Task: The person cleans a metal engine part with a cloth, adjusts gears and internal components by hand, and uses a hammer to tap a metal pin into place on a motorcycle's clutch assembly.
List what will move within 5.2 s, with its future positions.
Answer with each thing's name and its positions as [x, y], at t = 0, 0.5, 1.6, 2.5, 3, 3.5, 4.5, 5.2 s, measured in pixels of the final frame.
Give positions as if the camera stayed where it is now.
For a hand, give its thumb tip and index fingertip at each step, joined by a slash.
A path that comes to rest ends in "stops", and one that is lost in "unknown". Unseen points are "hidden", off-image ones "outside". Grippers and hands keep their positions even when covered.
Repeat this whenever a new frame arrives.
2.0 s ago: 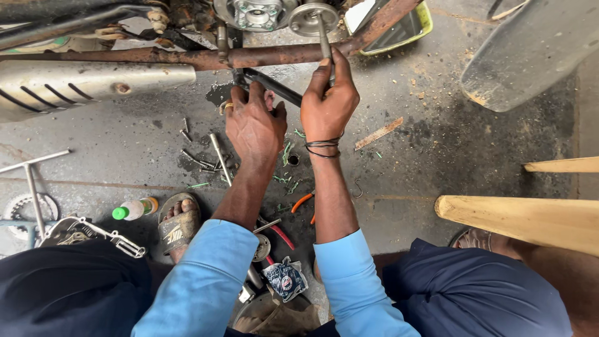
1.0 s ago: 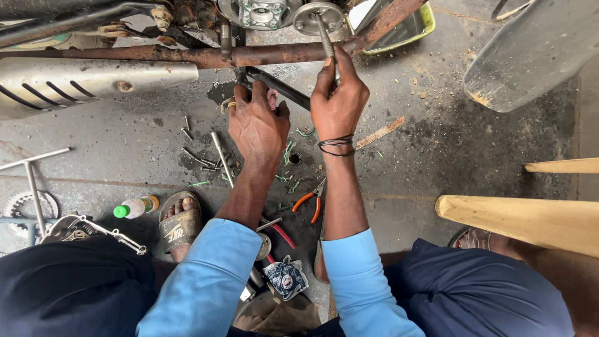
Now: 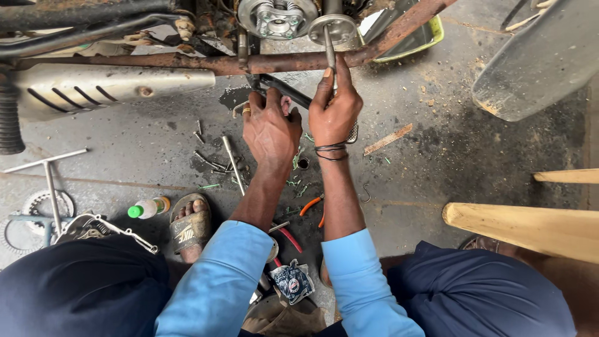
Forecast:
steel pin punch: [330, 55] [340, 57] [338, 45] hidden hidden [271, 185] [239, 196] [249, 195]
pink cloth rag: [285, 103] [288, 104] [286, 106] [293, 99] [295, 104] [274, 235] [308, 234] [308, 234]
left hand: [292, 114]/[277, 98] [293, 113]/[279, 100] [292, 113]/[275, 95] [299, 113]/[286, 96] [302, 120]/[287, 103] [269, 200]/[261, 199] [240, 197]/[234, 196] [253, 201]/[245, 196]
right hand: [330, 74]/[337, 54] [337, 71]/[342, 56] [336, 63]/[334, 44] [343, 52]/[339, 46] [346, 63]/[348, 69] [272, 195]/[276, 186] [258, 253]/[265, 229] [278, 242]/[286, 219]

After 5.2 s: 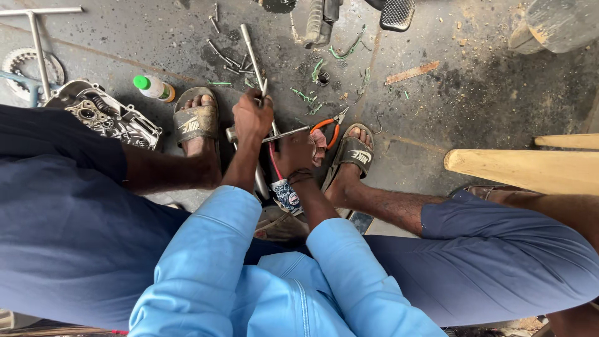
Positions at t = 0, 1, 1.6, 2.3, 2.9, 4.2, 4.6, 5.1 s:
steel pin punch: [263, 94] [304, 90] outside outside outside outside outside outside
steel-handled hammer: [261, 183] [277, 191] [279, 176] [362, 82] [361, 80] outside outside outside
left hand: [267, 99]/[258, 95] [311, 102]/[312, 71] [295, 8]/outside outside outside outside outside outside
right hand: [281, 157]/[292, 135] [246, 173]/[257, 177] [255, 139]/[257, 142] [341, 95]/[341, 101] [341, 95]/[339, 94] [325, 22]/[339, 4] [322, 25]/[334, 11] [362, 29]/[369, 16]

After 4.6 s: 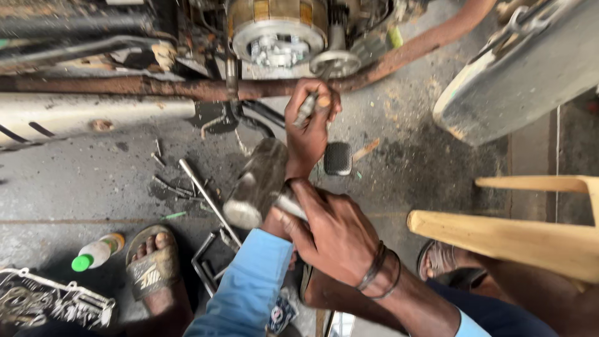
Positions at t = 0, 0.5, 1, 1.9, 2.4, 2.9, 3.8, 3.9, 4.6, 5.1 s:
steel pin punch: [306, 108] [325, 105] [322, 112] [310, 108] [304, 110] [306, 108] [302, 107] [302, 104] [330, 93] [319, 91]
steel-handled hammer: [284, 200] [342, 197] [306, 194] [308, 199] [301, 192] [285, 204] [296, 193] [296, 199] [360, 201] [325, 230]
left hand: [325, 94]/[327, 98] [346, 95]/[335, 94] [345, 97]/[335, 98] [327, 88]/[329, 93] [315, 87]/[326, 90] [316, 83]/[326, 91] [313, 79]/[324, 85] [313, 83]/[323, 90] [324, 99]/[342, 87] [322, 100]/[315, 82]
right hand: [285, 211]/[293, 190] [328, 214]/[330, 196] [298, 202]/[309, 185] [305, 207]/[311, 187] [295, 202]/[304, 178] [278, 215]/[288, 190] [289, 201]/[299, 177] [291, 207]/[300, 185] [356, 201]/[343, 195] [335, 202]/[334, 209]

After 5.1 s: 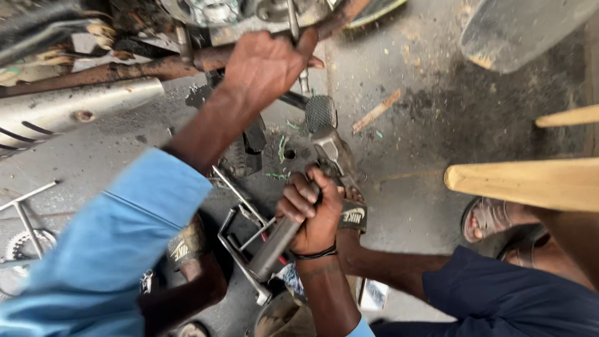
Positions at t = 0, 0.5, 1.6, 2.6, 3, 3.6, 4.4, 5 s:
steel pin punch: [299, 45] [293, 42] [299, 45] [299, 51] [296, 55] [277, 59] [268, 51] [272, 64]
steel-handled hammer: [309, 198] [285, 175] [285, 187] [277, 183] [290, 192] [301, 187] [233, 189] [259, 155]
left hand: [304, 55]/[292, 35] [299, 59]/[296, 26] [295, 57]/[298, 27] [318, 72]/[294, 44] [301, 63]/[293, 39] [299, 40]/[295, 37] [276, 7]/[303, 34] [281, 13]/[309, 23]
right hand: [320, 168]/[316, 176] [308, 146]/[298, 156] [319, 159]/[303, 167] [305, 157]/[288, 166] [312, 165]/[295, 172] [313, 164]/[300, 174] [234, 178]/[248, 164] [250, 162]/[264, 133]

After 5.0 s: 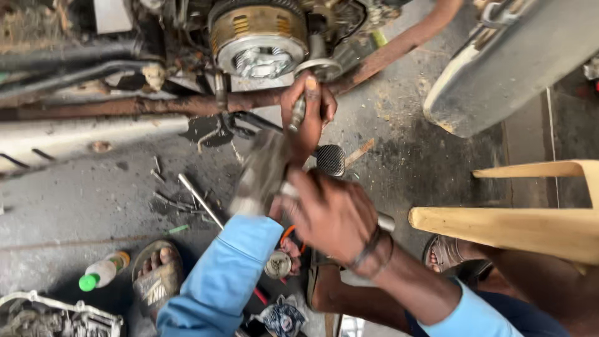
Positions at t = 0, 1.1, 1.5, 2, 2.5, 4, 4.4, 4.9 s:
steel pin punch: [298, 111] [286, 109] [286, 102] [286, 103] [289, 105] [299, 94] [308, 90] [312, 87]
steel-handled hammer: [288, 190] [290, 198] [295, 177] [286, 173] [286, 205] [433, 185] [432, 182] [384, 160]
left hand: [314, 75]/[330, 82] [303, 72]/[322, 94] [296, 70]/[317, 82] [294, 73]/[313, 88] [304, 71]/[317, 85] [308, 83]/[302, 70] [287, 93]/[302, 63] [295, 84]/[304, 60]
right hand: [281, 197]/[293, 171] [284, 205]/[293, 176] [288, 192]/[297, 170] [282, 196]/[285, 170] [287, 221]/[292, 187] [430, 202]/[426, 178] [432, 199]/[427, 174] [358, 174]/[356, 157]

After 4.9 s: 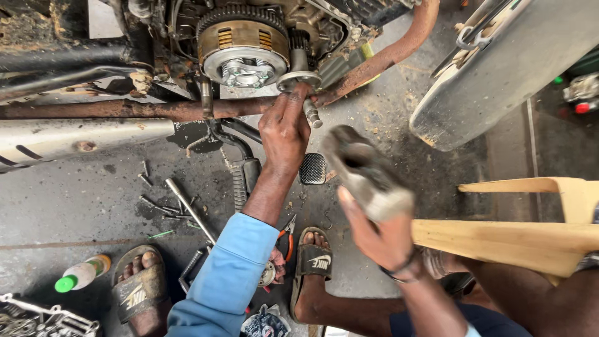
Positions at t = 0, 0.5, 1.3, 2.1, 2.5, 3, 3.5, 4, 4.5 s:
steel pin punch: [310, 110] [316, 115] [297, 118] [289, 111] [294, 119] [292, 116] [302, 120] [272, 116] [271, 117]
steel-handled hammer: [373, 185] [425, 279] [315, 210] [307, 203] [293, 208] [296, 186] [295, 207] [284, 202] [234, 203]
left hand: [294, 105]/[304, 84] [298, 108]/[307, 87] [298, 116]/[299, 88] [289, 112]/[291, 88] [293, 114]/[296, 86] [289, 116]/[296, 88] [301, 121]/[302, 93] [290, 102]/[291, 89] [289, 104]/[290, 91]
right hand: [347, 197]/[347, 180] [402, 280]/[392, 246] [300, 206]/[310, 194] [293, 208]/[302, 193] [276, 217]/[290, 205] [288, 202]/[306, 185] [280, 218]/[292, 201] [287, 210]/[298, 196] [241, 210]/[253, 183]

